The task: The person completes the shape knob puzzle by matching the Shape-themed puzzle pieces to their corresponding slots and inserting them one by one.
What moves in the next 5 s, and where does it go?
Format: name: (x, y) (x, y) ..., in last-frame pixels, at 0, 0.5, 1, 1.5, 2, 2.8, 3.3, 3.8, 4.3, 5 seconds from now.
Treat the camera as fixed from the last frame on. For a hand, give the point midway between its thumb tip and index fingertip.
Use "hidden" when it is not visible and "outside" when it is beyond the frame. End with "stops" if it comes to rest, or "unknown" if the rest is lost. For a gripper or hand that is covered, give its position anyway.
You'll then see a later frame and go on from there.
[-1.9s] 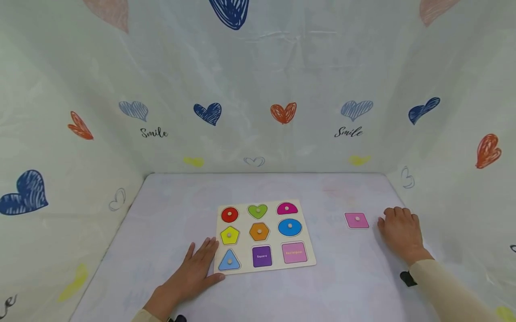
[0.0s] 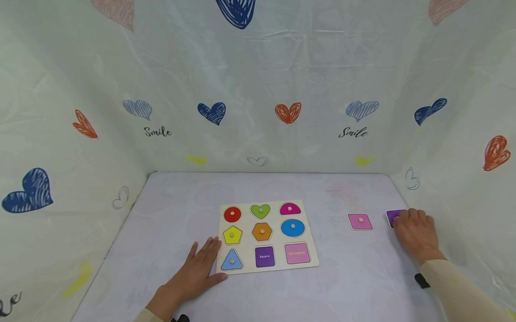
purple square knob puzzle piece: (398, 218) (379, 212) (353, 210) (332, 214) (312, 219) (283, 237) (270, 247) (265, 254) stops
right hand: (405, 228) (383, 216) (355, 212) (333, 215) (312, 221) (281, 238) (270, 247) (263, 253) (262, 255) (261, 257)

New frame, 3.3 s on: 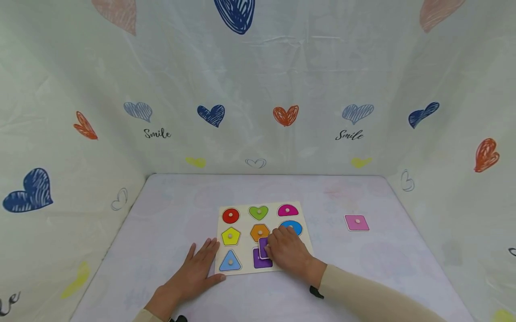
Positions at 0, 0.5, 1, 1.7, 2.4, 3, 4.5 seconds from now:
purple square knob puzzle piece: (268, 248) (263, 255) stops
right hand: (268, 248) (261, 254) (260, 256) (259, 258) (264, 251) (295, 233) (361, 222)

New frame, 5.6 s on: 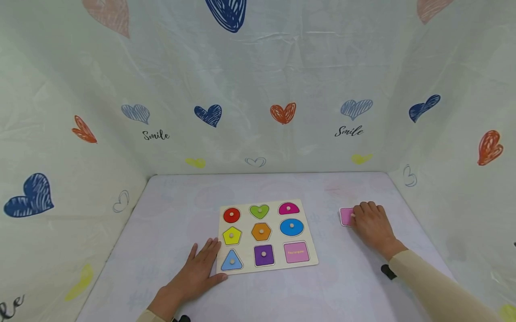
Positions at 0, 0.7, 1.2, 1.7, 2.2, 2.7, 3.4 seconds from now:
pink rectangle knob puzzle piece: (352, 216) (334, 221) (318, 230) (303, 244) (297, 251) stops
right hand: (356, 217) (338, 223) (320, 232) (306, 246) (299, 251) stops

